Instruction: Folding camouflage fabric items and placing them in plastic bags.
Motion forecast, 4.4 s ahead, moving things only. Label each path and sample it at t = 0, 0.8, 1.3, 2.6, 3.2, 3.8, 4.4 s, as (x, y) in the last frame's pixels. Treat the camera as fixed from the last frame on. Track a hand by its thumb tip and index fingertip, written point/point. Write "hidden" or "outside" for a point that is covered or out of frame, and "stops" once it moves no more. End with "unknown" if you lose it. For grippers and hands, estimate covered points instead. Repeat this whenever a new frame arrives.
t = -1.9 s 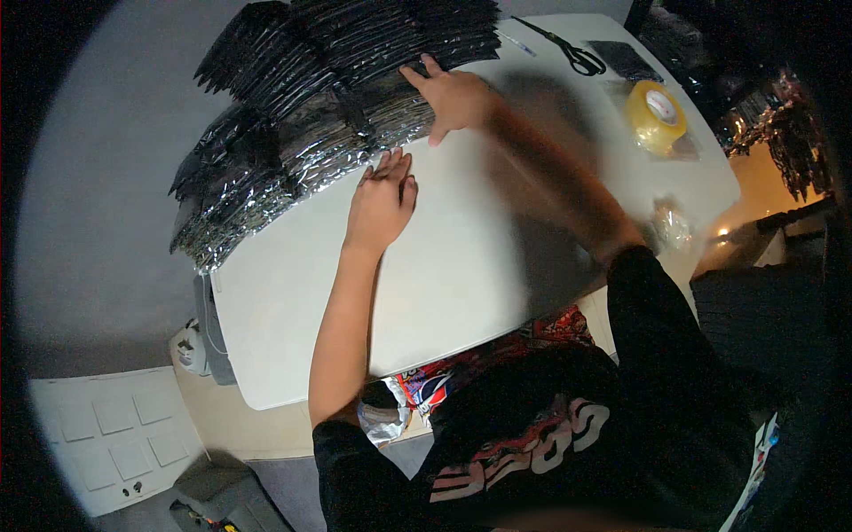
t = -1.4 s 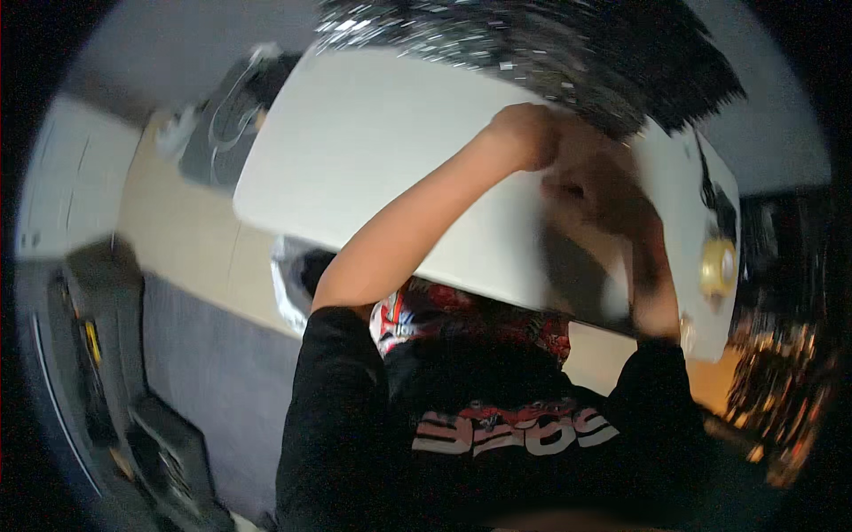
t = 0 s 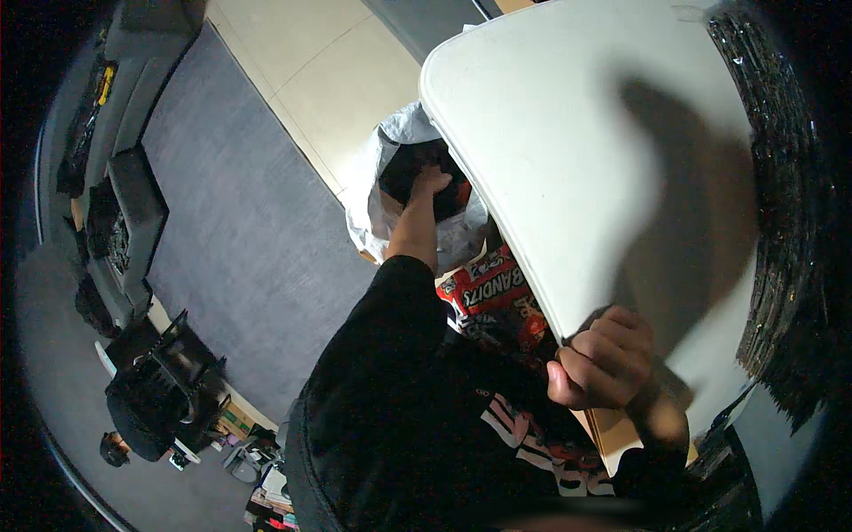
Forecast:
camouflage fabric with red emblem: hidden hidden (409, 165) (715, 344) (715, 346) (715, 348) (722, 350)
left hand: (448, 178)/(436, 167) (430, 179)/(424, 180) (402, 146)/(393, 142) (744, 254)/(743, 237) (734, 269)/(734, 257) (776, 260)/(762, 256) (780, 211)/(771, 192)
right hand: (559, 357)/(565, 361) (535, 323)/(565, 335) (542, 326)/(563, 330) (694, 394)/(707, 395) (720, 394)/(724, 388) (716, 384)/(717, 384) (722, 404)/(731, 401)

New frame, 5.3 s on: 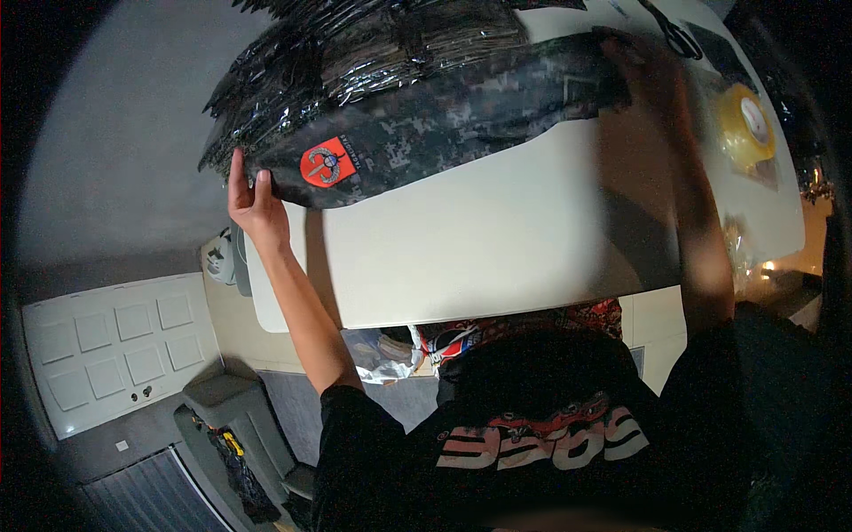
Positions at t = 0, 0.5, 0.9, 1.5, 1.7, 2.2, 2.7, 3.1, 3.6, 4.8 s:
camouflage fabric with red emblem: (446, 117) (448, 178) (454, 173) (442, 152) (432, 149) (430, 142) (428, 139) (417, 149) (413, 146) (460, 311)
left hand: (262, 176)/(238, 153) (264, 170)/(249, 160) (307, 207)/(300, 206) (236, 208)/(241, 218) (220, 217)/(225, 222) (212, 232)/(210, 212) (214, 226)/(207, 215) (206, 231)/(199, 223) (201, 228)/(203, 221) (253, 264)/(250, 256)
right hand: (613, 52)/(609, 26) (593, 67)/(592, 45) (582, 156)/(608, 143) (589, 98)/(618, 102) (591, 84)/(611, 84) (613, 67)/(618, 57) (611, 63)/(609, 41) (594, 76)/(595, 53) (598, 72)/(601, 64) (724, 170)/(720, 153)

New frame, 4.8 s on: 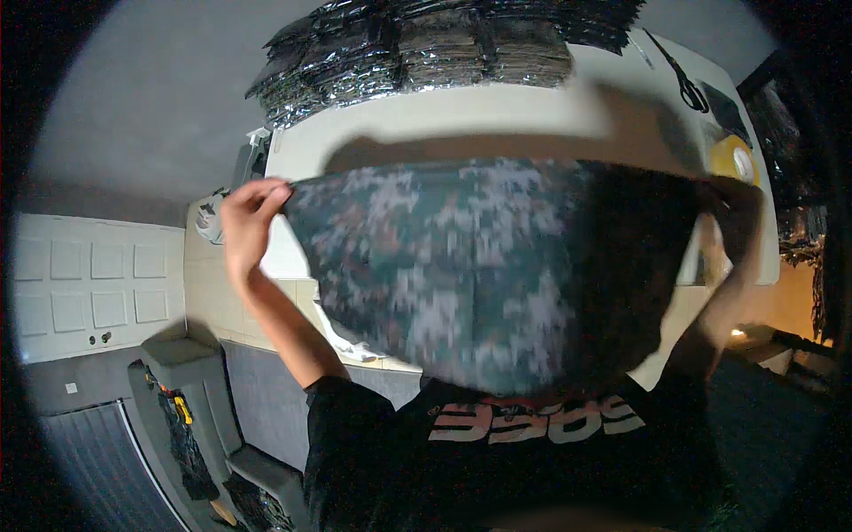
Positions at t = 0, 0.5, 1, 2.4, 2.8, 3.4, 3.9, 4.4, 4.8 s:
camouflage fabric with red emblem: (486, 266) (456, 76) (492, 164) (490, 166) (488, 163) (490, 297) (489, 222) (485, 178) (485, 188)
left hand: (279, 194)/(277, 186) (246, 128)/(243, 123) (335, 239)/(335, 231) (342, 237)/(342, 224) (333, 237)/(336, 229) (213, 304)/(212, 302) (348, 176)/(345, 173) (345, 131)/(343, 128) (321, 171)/(322, 164)
right hand: (712, 196)/(710, 183) (677, 90)/(673, 67) (641, 226)/(637, 214) (627, 236)/(624, 216) (638, 232)/(632, 216) (755, 283)/(754, 266) (637, 157)/(634, 150) (627, 123)/(622, 115) (667, 146)/(657, 136)

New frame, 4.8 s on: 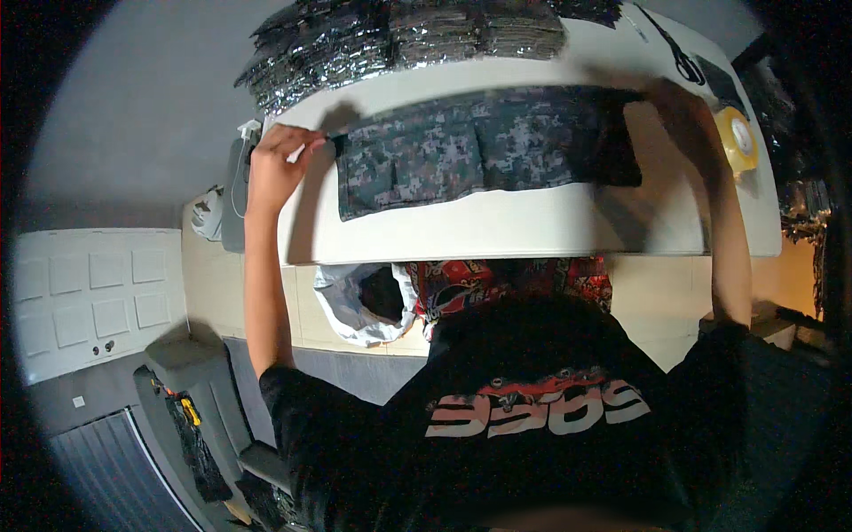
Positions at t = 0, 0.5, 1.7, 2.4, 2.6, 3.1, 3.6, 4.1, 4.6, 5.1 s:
camouflage fabric with red emblem: (482, 146) (483, 157) (485, 191) (479, 148) stops
left hand: (315, 141)/(317, 134) (326, 201)/(327, 191) (331, 145)/(332, 142) (485, 135)/(474, 103) (422, 161)/(392, 123) (475, 113)/(462, 78) (400, 121)/(378, 96) (393, 186)/(353, 148) (348, 137)/(321, 112) (341, 111)/(337, 106)
right hand: (660, 100)/(649, 91) (648, 172)/(647, 163) (625, 117)/(630, 116) (484, 141)/(490, 105) (561, 167)/(579, 114) (473, 108)/(476, 77) (537, 117)/(556, 80) (571, 184)/(595, 126) (591, 123)/(602, 94) (602, 86)/(602, 80)

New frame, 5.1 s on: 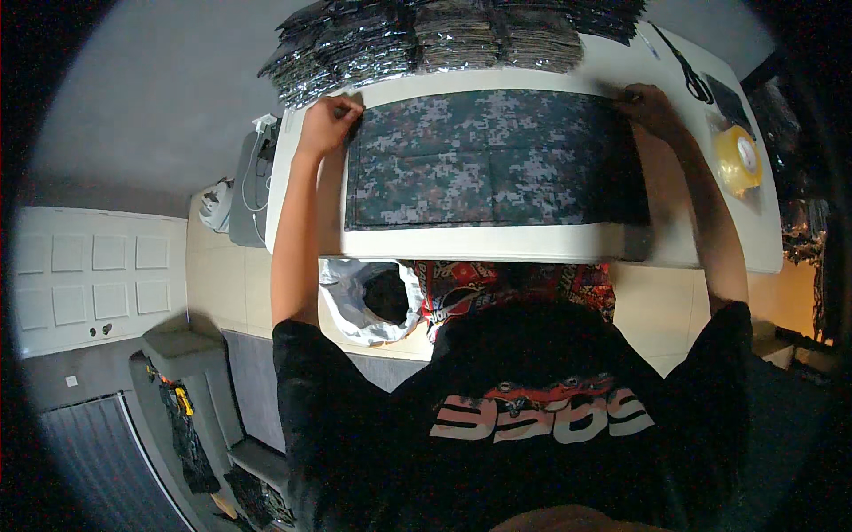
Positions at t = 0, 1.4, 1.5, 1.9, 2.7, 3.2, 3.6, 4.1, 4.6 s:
camouflage fabric with red emblem: (495, 160) (499, 183) (499, 182) (500, 183) (504, 179) (500, 240) (506, 201) stops
left hand: (360, 110)/(356, 104) (360, 208)/(355, 204) (360, 213)/(354, 208) (354, 226)/(352, 219) (354, 220)/(352, 212) (304, 201)/(315, 201) (362, 167)/(356, 159) (365, 173)/(356, 171) (366, 176)/(360, 170)
right hand: (617, 104)/(617, 97) (650, 215)/(648, 209) (649, 217)/(646, 212) (654, 213)/(649, 207) (655, 215)/(647, 204) (687, 214)/(685, 191) (647, 183)/(644, 171) (641, 183)/(643, 178) (638, 176)/(639, 171)

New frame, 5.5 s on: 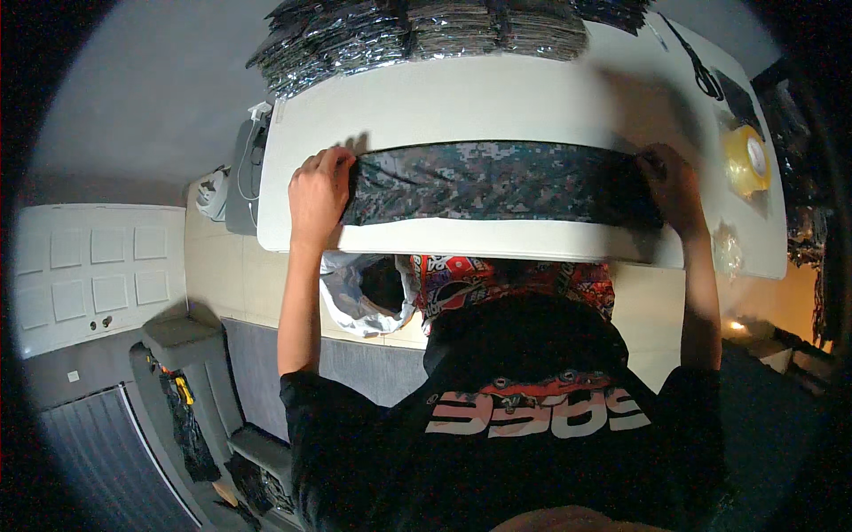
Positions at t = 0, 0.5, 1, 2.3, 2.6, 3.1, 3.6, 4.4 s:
camouflage fabric with red emblem: (499, 181) (504, 180) (499, 186) (499, 186) (457, 168) (462, 172) (475, 164) (500, 171)
left hand: (349, 162)/(345, 160) (355, 154)/(355, 144) (425, 209)/(405, 154) (305, 166)/(286, 162) (314, 173)/(304, 182) (301, 179)/(294, 182) (374, 130)/(364, 134) (585, 179)/(554, 152)
right hand: (645, 159)/(644, 154) (640, 156)/(641, 140) (580, 201)/(599, 145) (604, 188)/(615, 141) (622, 178)/(617, 152) (623, 180)/(619, 162) (621, 178)/(618, 164) (619, 179)/(620, 170)

